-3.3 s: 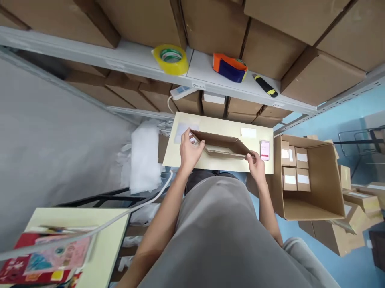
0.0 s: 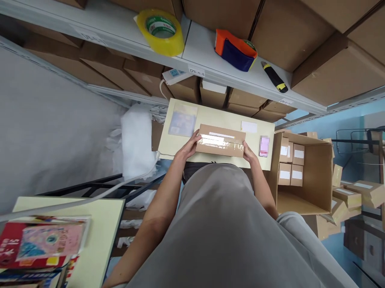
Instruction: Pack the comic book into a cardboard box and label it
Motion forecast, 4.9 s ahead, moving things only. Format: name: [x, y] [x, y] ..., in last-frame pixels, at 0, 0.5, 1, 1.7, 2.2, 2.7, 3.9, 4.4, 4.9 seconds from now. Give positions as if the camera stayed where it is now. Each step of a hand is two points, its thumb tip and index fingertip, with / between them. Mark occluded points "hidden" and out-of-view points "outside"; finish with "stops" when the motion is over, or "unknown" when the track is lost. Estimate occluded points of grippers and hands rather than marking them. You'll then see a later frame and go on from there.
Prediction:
orange and blue tape dispenser: [235, 50] [235, 50] [235, 50] [235, 50] [230, 48] [230, 113] [223, 147] [228, 150] [241, 136]

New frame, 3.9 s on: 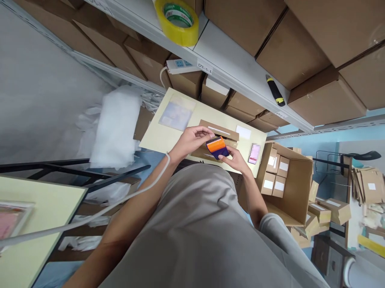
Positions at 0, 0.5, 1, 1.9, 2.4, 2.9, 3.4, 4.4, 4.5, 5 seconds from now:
small brown cardboard box: [218, 138] [218, 138] [218, 138] [218, 138] [211, 141] stops
orange and blue tape dispenser: [217, 147] [221, 151] [236, 140] [231, 141] [230, 143] [230, 142] [243, 145] [243, 151] stops
left hand: [219, 136]/[213, 136] [215, 133]/[210, 134] [188, 122]/[185, 123] [193, 130]/[192, 131] [200, 130]/[197, 129] [203, 134]/[199, 131] [199, 134]/[198, 131] [195, 134]/[193, 130] [196, 134]/[194, 131] [197, 132]/[195, 128]
right hand: [216, 156]/[216, 151] [221, 155]/[223, 158] [235, 144]/[242, 147] [229, 143]/[236, 147] [229, 145]/[235, 148] [228, 145]/[235, 149] [241, 147]/[248, 152] [242, 154]/[242, 155] [241, 152]/[243, 153] [240, 147]/[239, 146]

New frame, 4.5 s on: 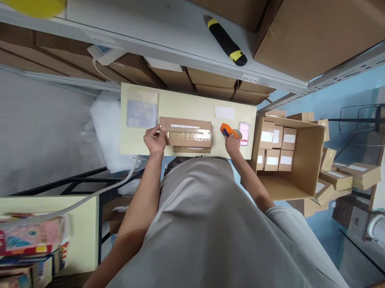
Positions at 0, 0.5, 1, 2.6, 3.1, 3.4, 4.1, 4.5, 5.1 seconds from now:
small brown cardboard box: [186, 134] [180, 136] [175, 140] [168, 135] [162, 131] [154, 138] [154, 143] [156, 143] [148, 139]
orange and blue tape dispenser: [230, 132] [216, 138] [207, 142] stops
left hand: [163, 129]/[162, 125] [162, 127]/[161, 123] [169, 130]/[169, 125] [152, 134]/[158, 132] unknown
right hand: [226, 136]/[229, 136] [216, 134]/[219, 131] [201, 133]/[210, 130] [201, 141]/[206, 141] [205, 140]/[207, 135] [201, 142]/[201, 143] [187, 143]/[196, 133] [189, 146]/[198, 134] [200, 151]/[204, 145]

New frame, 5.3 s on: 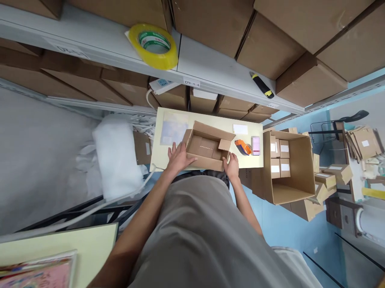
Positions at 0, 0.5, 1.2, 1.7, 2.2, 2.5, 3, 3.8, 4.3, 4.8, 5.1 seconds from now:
small brown cardboard box: [208, 146] [210, 146] [213, 145] [213, 146] [212, 144] [216, 141] [216, 141] [216, 141] [216, 141] [216, 141] [213, 146]
comic book in translucent sleeve: [174, 129] [174, 129] [174, 129] [174, 130] [166, 107] [204, 126] [221, 144] [217, 148] [207, 164] [206, 155] [215, 135]
left hand: [197, 158]/[186, 142] [199, 159]/[186, 142] [192, 144]/[182, 138] [176, 137]/[161, 134] [161, 125]/[153, 123] [193, 137]/[187, 135] [210, 147]/[211, 143] [208, 154]/[206, 147] [205, 156]/[205, 156] [210, 151]/[207, 153] [205, 147]/[199, 133]
right hand: [225, 158]/[228, 153] [230, 146]/[234, 141] [232, 148]/[234, 145] [231, 150]/[233, 146] [214, 144]/[217, 136] [205, 135]/[212, 124] [220, 151]/[218, 151] [221, 157]/[216, 154] [219, 165]/[211, 161] [221, 167]/[209, 154] [228, 145]/[219, 139]

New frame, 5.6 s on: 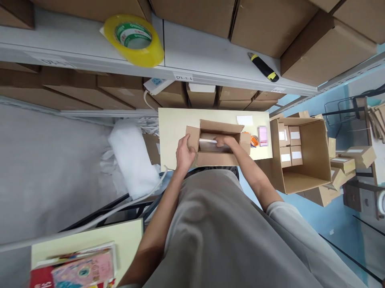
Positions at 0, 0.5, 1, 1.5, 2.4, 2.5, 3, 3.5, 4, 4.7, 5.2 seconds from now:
small brown cardboard box: [218, 143] [219, 143] [221, 146] [219, 143] [219, 142] [219, 142] [219, 141] [216, 136] [215, 136] [212, 134] [212, 134]
orange and blue tape dispenser: [254, 141] [254, 141] [254, 141] [254, 141] [254, 141] [254, 141] [254, 141] [254, 141] [251, 135] [267, 112] [235, 120]
comic book in translucent sleeve: [211, 143] [220, 143] [220, 143] [220, 143] hidden hidden hidden hidden hidden hidden hidden
left hand: [193, 148]/[190, 133] [194, 149]/[186, 132] [209, 169]/[211, 145] [209, 164]/[209, 144] [203, 141]/[205, 137] [202, 140]/[204, 139] [200, 138]/[201, 135] [197, 136]/[198, 134] [196, 137]/[197, 132] [248, 136]/[246, 136] [229, 140]/[225, 139]
right hand: [212, 137]/[214, 140] [242, 145]/[247, 138] [241, 146]/[245, 140] [232, 149]/[234, 142] [238, 141]/[238, 142] [237, 143]/[237, 144] [236, 140]/[238, 142] [232, 135]/[233, 135] [245, 143]/[246, 141] [250, 131]/[240, 131] [231, 137]/[224, 136]

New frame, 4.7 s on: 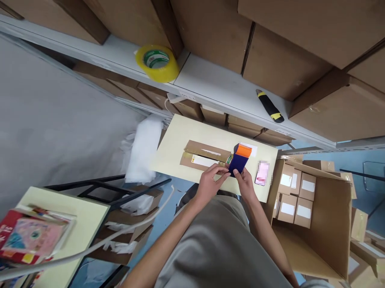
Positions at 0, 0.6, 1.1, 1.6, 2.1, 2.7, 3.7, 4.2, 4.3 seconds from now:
orange and blue tape dispenser: [239, 159] [209, 159] [186, 166] [190, 169] [203, 162] [201, 159] [231, 169] [249, 171] [243, 170]
left hand: [230, 173]/[229, 172] [203, 170]/[205, 167] [180, 156]/[186, 156] [184, 157]/[188, 159] [183, 147]/[182, 150] [187, 150]/[185, 152] [191, 152]/[189, 152] stops
right hand: [233, 169]/[228, 163] [206, 169]/[207, 163] unknown

